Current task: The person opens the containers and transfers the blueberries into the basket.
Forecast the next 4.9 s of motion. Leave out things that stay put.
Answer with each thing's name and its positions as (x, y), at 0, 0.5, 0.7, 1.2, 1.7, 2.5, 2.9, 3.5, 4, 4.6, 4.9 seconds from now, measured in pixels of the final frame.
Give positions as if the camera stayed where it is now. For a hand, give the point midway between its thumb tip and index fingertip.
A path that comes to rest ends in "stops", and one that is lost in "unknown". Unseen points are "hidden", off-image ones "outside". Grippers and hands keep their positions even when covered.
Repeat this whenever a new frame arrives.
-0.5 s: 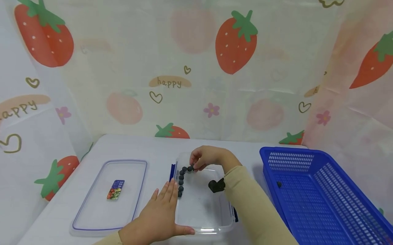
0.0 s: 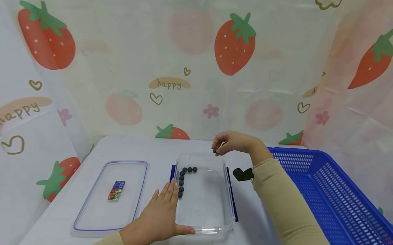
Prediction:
dark blueberry: (215, 151) (259, 150) (274, 154) (297, 169) (307, 184) (287, 192) (287, 192) hidden hidden hidden hidden
right hand: (212, 149) (252, 149) (266, 153) (287, 166) (298, 180) (300, 182) (300, 178) (287, 156) (254, 145) (215, 147) (197, 152)

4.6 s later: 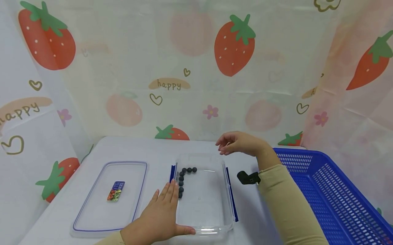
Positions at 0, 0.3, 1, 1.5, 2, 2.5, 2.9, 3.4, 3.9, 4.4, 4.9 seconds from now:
dark blueberry: (181, 190) (181, 190) (181, 190) (181, 189) (180, 185) (182, 175) (197, 155) (234, 145) (275, 150) (297, 170) (304, 182)
right hand: (215, 147) (197, 153) (182, 177) (181, 185) (179, 179) (181, 169) (195, 155) (229, 144) (267, 150) (288, 167) (294, 179)

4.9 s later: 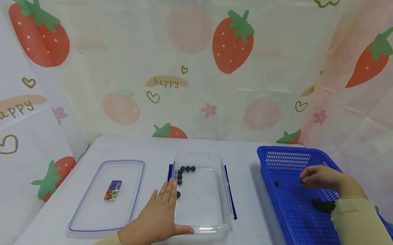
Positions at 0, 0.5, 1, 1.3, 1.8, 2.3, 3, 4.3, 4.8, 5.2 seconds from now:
dark blueberry: (302, 181) (291, 191) stops
dark blueberry: (178, 195) (178, 195) (178, 195) (178, 195) (178, 195) (178, 195) (178, 195) (178, 195) (179, 190) (178, 185)
right hand: (292, 177) (297, 183) (298, 179) (296, 167) (271, 150) (237, 145) (199, 153) (181, 185) (178, 185) (177, 181)

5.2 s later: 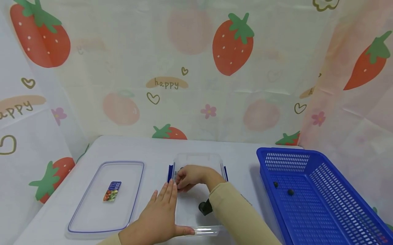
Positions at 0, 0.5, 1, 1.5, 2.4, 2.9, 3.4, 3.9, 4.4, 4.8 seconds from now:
dark blueberry: (178, 186) (180, 175) (193, 160) (221, 148) (280, 151) (302, 169) (309, 182) (297, 189) stops
right hand: (177, 183) (179, 172) (191, 159) (216, 148) (271, 149) (291, 165) (298, 178) (301, 182) (299, 169) (282, 147)

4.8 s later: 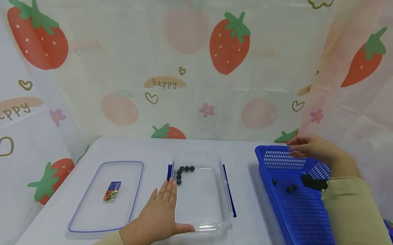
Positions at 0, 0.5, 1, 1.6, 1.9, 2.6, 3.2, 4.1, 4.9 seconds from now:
dark blueberry: (179, 182) (179, 182) (179, 182) (179, 182) (179, 182) (179, 182) (177, 181) (179, 172) (226, 150)
right hand: (280, 145) (239, 142) (206, 149) (182, 162) (180, 169) (179, 179) (177, 179) (180, 167) (222, 148)

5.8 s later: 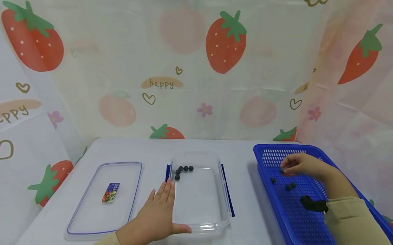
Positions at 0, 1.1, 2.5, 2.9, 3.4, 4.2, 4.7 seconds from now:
dark blueberry: (282, 170) (292, 199) stops
right hand: (274, 168) (294, 187) (222, 152) (200, 154) (181, 157) (178, 171) (177, 174)

